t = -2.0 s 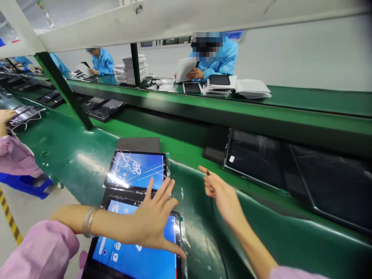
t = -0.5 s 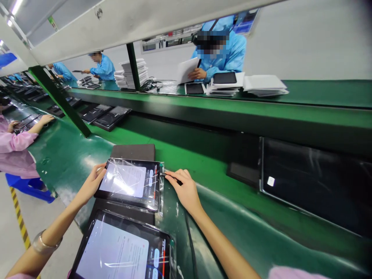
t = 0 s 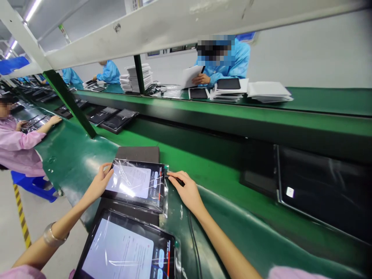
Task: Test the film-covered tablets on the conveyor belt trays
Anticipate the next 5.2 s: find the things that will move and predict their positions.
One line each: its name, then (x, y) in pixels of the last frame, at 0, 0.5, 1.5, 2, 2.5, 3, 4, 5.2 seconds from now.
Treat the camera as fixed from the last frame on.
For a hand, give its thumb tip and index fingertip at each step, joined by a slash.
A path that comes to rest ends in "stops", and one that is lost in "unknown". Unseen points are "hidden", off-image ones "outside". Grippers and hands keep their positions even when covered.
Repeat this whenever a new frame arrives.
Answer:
left hand: (114, 168)/(112, 165) (113, 169)/(113, 165) (119, 162)/(119, 166) (108, 168)/(111, 171) (122, 157)/(123, 156) (122, 158)/(122, 158) (99, 166)/(99, 168) (118, 167)/(118, 166)
right hand: (170, 175)/(167, 175) (163, 164)/(165, 169) (160, 171)/(159, 175) (167, 174)/(165, 175) (165, 162)/(166, 165) (164, 162)/(165, 165) (167, 177)/(165, 179) (171, 178)/(172, 180)

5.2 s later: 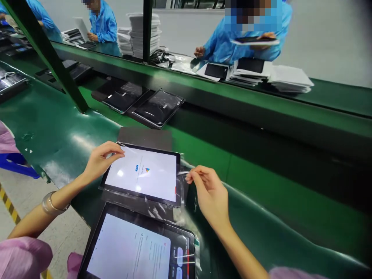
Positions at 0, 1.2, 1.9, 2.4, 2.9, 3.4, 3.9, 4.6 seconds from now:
clear protective film sheet: (145, 178) (147, 174) (149, 178) (152, 182) (148, 208) (149, 194) (152, 200) (149, 173)
left hand: (124, 155)/(123, 154) (128, 145)/(127, 141) (126, 155)/(126, 157) (117, 177)/(122, 183) (83, 163)/(87, 172) (108, 154)/(105, 154) (117, 179)/(112, 175) (113, 165)/(113, 164)
right hand: (192, 172)/(191, 174) (183, 163)/(189, 163) (185, 176)/(200, 159) (189, 171)/(191, 164) (207, 204)/(204, 207) (193, 199)/(200, 195) (198, 212)/(202, 210) (190, 192)/(188, 187)

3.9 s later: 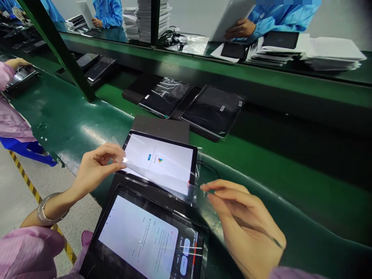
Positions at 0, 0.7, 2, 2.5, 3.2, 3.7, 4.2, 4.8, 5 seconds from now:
clear protective film sheet: (161, 183) (158, 158) (160, 160) (157, 160) (154, 161) (158, 164) stops
left hand: (126, 163)/(121, 159) (122, 151)/(122, 150) (128, 150)/(125, 149) (125, 148)/(122, 148) (125, 145)/(121, 147) (122, 130)/(119, 126) (101, 177)/(106, 164) (118, 192)/(123, 175) (163, 199)/(179, 190)
right hand: (210, 196)/(214, 194) (200, 178)/(199, 173) (185, 166)/(186, 168) (182, 166)/(185, 167) (180, 163)/(182, 165) (220, 153)/(221, 151) (229, 267)/(226, 243) outside (252, 273)/(235, 260)

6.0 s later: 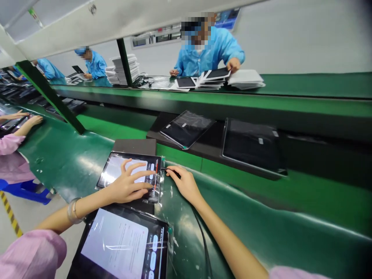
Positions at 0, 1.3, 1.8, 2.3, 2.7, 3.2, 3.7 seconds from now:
black charging cable: (199, 222) (198, 231) (195, 225) (193, 220) (191, 214) (248, 255) (192, 270)
left hand: (146, 187)/(152, 187) outside/(151, 263) (142, 258)/(153, 241) (147, 184)/(150, 171) (165, 182)/(167, 160) (165, 188)/(173, 156) (89, 203)/(91, 189)
right hand: (169, 171)/(166, 171) (167, 168)/(164, 169) (168, 169)/(165, 171) (167, 170)/(164, 171) (166, 169)/(163, 172) (204, 190)/(200, 188) (182, 255)/(176, 252)

